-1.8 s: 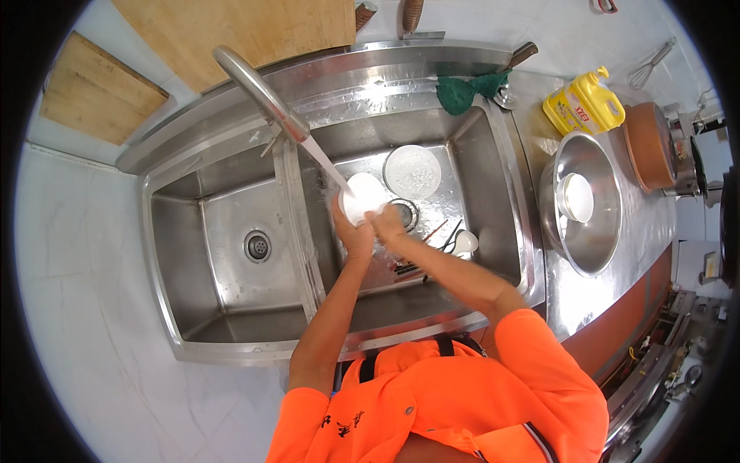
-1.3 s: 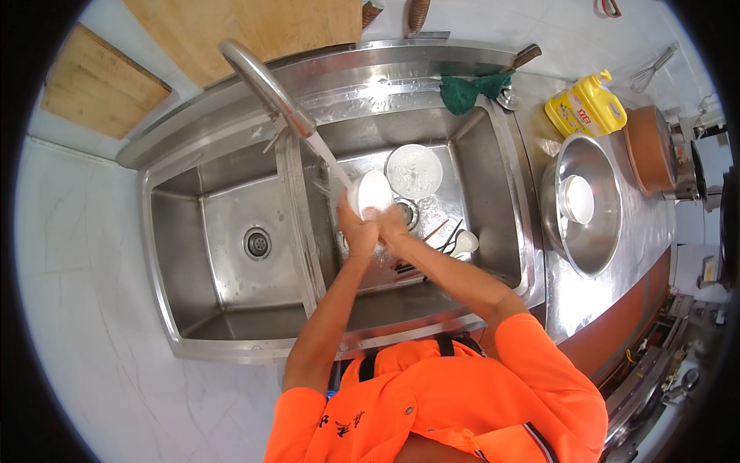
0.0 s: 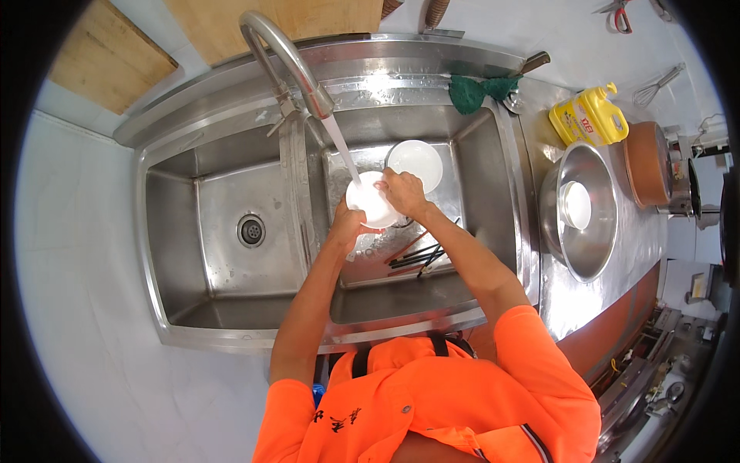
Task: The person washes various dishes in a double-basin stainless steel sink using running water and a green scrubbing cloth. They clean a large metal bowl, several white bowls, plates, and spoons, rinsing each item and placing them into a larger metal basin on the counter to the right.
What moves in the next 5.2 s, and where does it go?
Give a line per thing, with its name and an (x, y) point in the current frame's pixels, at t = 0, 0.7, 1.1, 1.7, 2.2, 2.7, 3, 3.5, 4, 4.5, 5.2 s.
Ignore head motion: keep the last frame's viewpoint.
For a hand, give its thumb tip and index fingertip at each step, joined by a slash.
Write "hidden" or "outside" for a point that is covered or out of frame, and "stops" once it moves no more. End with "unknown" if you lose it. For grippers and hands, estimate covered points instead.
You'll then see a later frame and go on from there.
white ceramic bowl: (372, 200) (362, 188) (369, 202) (387, 220) (437, 267) (599, 208) (584, 203) stops
white soup spoon: hidden hidden hidden hidden hidden hidden hidden (360, 229) (355, 233) (364, 200) (357, 203)
white soup spoon: hidden hidden hidden hidden hidden hidden hidden (361, 231) (356, 235) (371, 203) (375, 217)
left hand: (367, 212)/(363, 187) (359, 211)/(353, 186) (370, 212)/(366, 203) (348, 192)/(354, 198) (343, 217)/(344, 219) (349, 229)/(351, 228) (339, 240)/(340, 233) (360, 241)/(351, 233) (353, 240)/(344, 232) (374, 206)/(370, 200) (371, 201)/(367, 206)
right hand: (379, 183)/(391, 182) (377, 185)/(385, 182) (391, 195)/(387, 187) (396, 225)/(381, 233) (453, 265)/(435, 264) (609, 223)/(607, 218) (596, 217)/(594, 213) (592, 216)/(598, 216) (626, 223)/(632, 208) (380, 215)/(385, 217) (373, 214)/(375, 226)

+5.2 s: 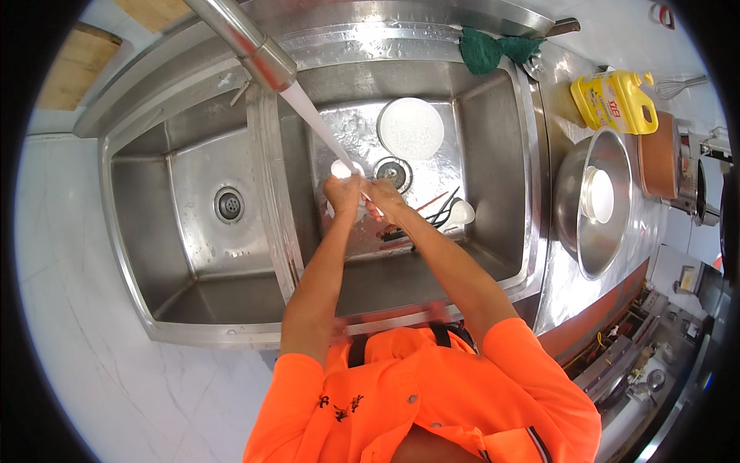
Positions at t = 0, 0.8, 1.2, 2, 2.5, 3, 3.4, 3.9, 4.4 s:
white soup spoon: (342, 172) (353, 178) (350, 186) (350, 178) (352, 173) (346, 170) (346, 170) (355, 193) (352, 173)
white soup spoon: (363, 190) (375, 185) (373, 184) (376, 178) (381, 180) (378, 169) (365, 176) (376, 173) (386, 173)
left hand: (358, 171)/(354, 175) (353, 170)/(358, 174) (351, 179)/(353, 176) (349, 151)/(352, 154) (347, 153)/(351, 163) (365, 163)/(352, 159) (359, 167)/(348, 156) (351, 158)/(358, 157) (350, 158)/(357, 157)
right hand: (361, 187)/(364, 200) (377, 190)/(371, 185) (371, 177)/(371, 195) (372, 177)/(365, 180) (381, 186)/(378, 187) (376, 178)/(374, 176) (366, 180)/(365, 192) (374, 185)/(372, 186) (379, 187)/(380, 185)

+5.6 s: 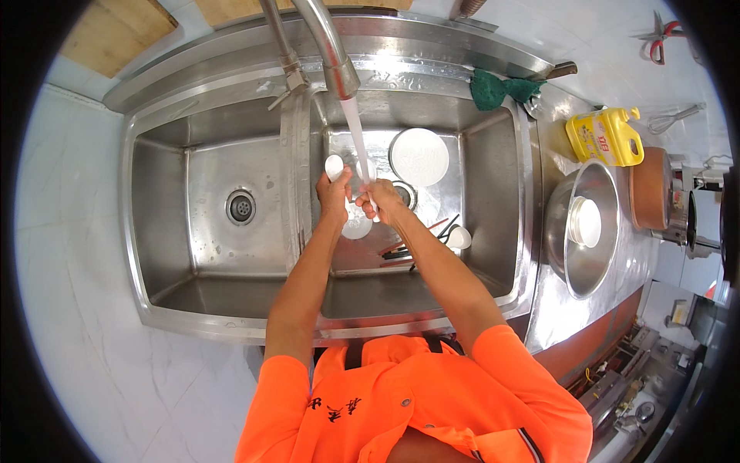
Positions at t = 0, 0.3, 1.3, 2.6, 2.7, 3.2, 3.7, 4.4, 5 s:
white soup spoon: (336, 174) (343, 169) (355, 175) (372, 193) (370, 192) (367, 188) (376, 193) (482, 236) (588, 235)
white soup spoon: (369, 182) (360, 184) (377, 179) (375, 196) (373, 194) (370, 192) (380, 197) (482, 238) (588, 235)
left hand: (347, 169)/(346, 168) (354, 174)/(349, 168) (356, 166)/(366, 165) (361, 184)/(382, 186) (360, 185)/(380, 185) (358, 163)/(360, 164) (365, 168)/(373, 170) (345, 192)/(341, 192) (340, 222)/(323, 218)
right hand: (367, 185)/(363, 190) (356, 185)/(359, 197) (375, 189)/(373, 186) (383, 202)/(386, 195) (378, 205)/(382, 195) (372, 185)/(368, 187) (382, 192)/(373, 196) (488, 263)/(480, 262) (595, 244)/(592, 239)

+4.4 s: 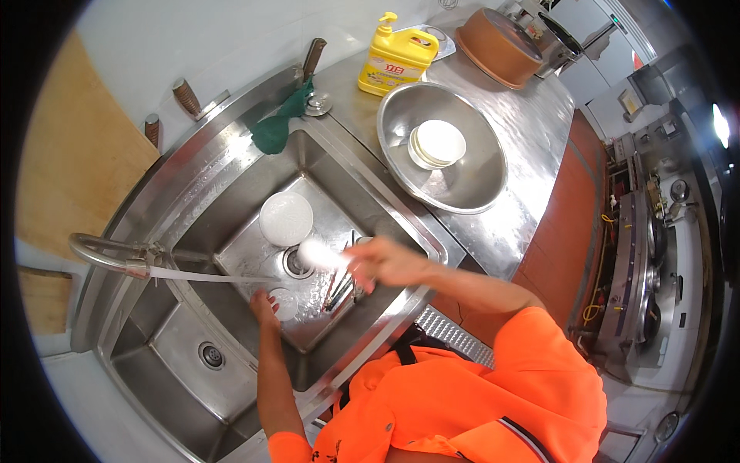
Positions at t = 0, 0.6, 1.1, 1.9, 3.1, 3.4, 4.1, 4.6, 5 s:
white soup spoon: (325, 257) (456, 146) (454, 147) (449, 156) stops
white soup spoon: (327, 258) (456, 146) (454, 147) (449, 156) stops
small white saucer: (282, 304) (280, 305) (283, 305) (268, 286) (275, 289) (268, 285) (259, 289) (252, 278) (256, 274)
left hand: (262, 289)/(261, 290) (279, 311)/(267, 318) (285, 314)/(276, 314) (261, 292)/(256, 286) (269, 283)/(270, 280) (265, 282)/(262, 280) (240, 267)/(240, 258) (243, 269)/(253, 270) (267, 271)/(250, 264)
right hand: (355, 268)/(348, 274) (468, 147)/(462, 145) (477, 146)/(455, 140) (402, 238)/(382, 236) (279, 271)/(282, 269) (286, 275)/(291, 273) (272, 285)/(271, 289) (265, 264)/(267, 279) (273, 266)/(272, 265)

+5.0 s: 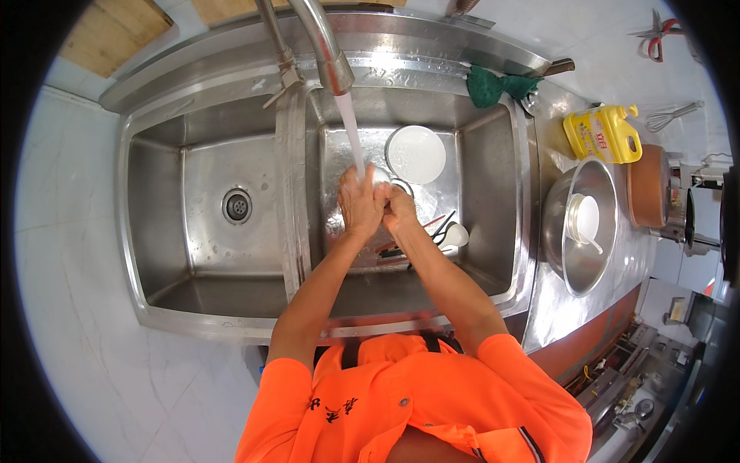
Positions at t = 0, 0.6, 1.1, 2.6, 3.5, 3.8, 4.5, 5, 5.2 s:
small white saucer: (376, 183) (383, 195) (379, 192) (366, 199) (364, 195) (366, 208) (605, 273) (633, 243) (613, 245)
left hand: (380, 187)/(369, 168) (393, 209)/(385, 177) (367, 175)/(377, 182) (355, 185)/(353, 184) (355, 170)/(360, 167) (337, 181)/(348, 183) (332, 203)/(320, 202) (334, 199)/(330, 201) (338, 198)/(333, 197)
right hand: (381, 185)/(381, 184) (394, 188)/(390, 187) (384, 204)/(384, 202) (384, 191)/(386, 188) (371, 200)/(363, 201) (381, 216)/(370, 220) (606, 284)/(607, 270) (634, 254)/(640, 240) (620, 250)/(619, 237)

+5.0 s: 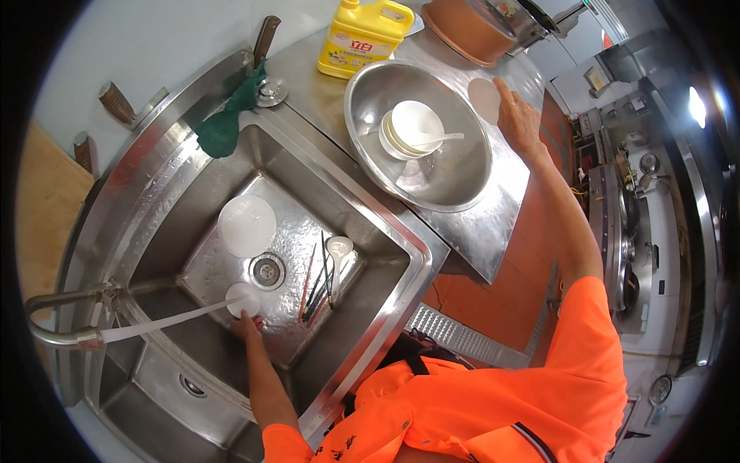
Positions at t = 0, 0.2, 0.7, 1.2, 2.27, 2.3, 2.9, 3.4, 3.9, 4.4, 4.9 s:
small white saucer: (486, 101) (471, 120) (446, 134) (446, 146) stops
small white saucer: (243, 300) (245, 299) (246, 305) (246, 306) (218, 295) (219, 301) (210, 297) (218, 304) (225, 308) (220, 309) (216, 309)
left hand: (241, 309)/(241, 311) (242, 306)/(240, 307) (244, 317)/(239, 315) (235, 318)/(226, 307) (226, 308)/(203, 303) (226, 309)/(204, 305) (214, 287)/(197, 277) (194, 288)/(202, 284) (196, 286)/(213, 290) (201, 288)/(200, 291) (197, 292)/(204, 290)
right hand: (505, 101)/(498, 84) (489, 111)/(478, 100) (456, 127)/(448, 113) (456, 122)/(452, 114) (230, 288)/(240, 285) (230, 293)/(239, 292) (230, 292)/(229, 297) (224, 305)/(232, 314) (232, 316)/(238, 326) (218, 280)/(218, 284) (220, 287)/(215, 290)

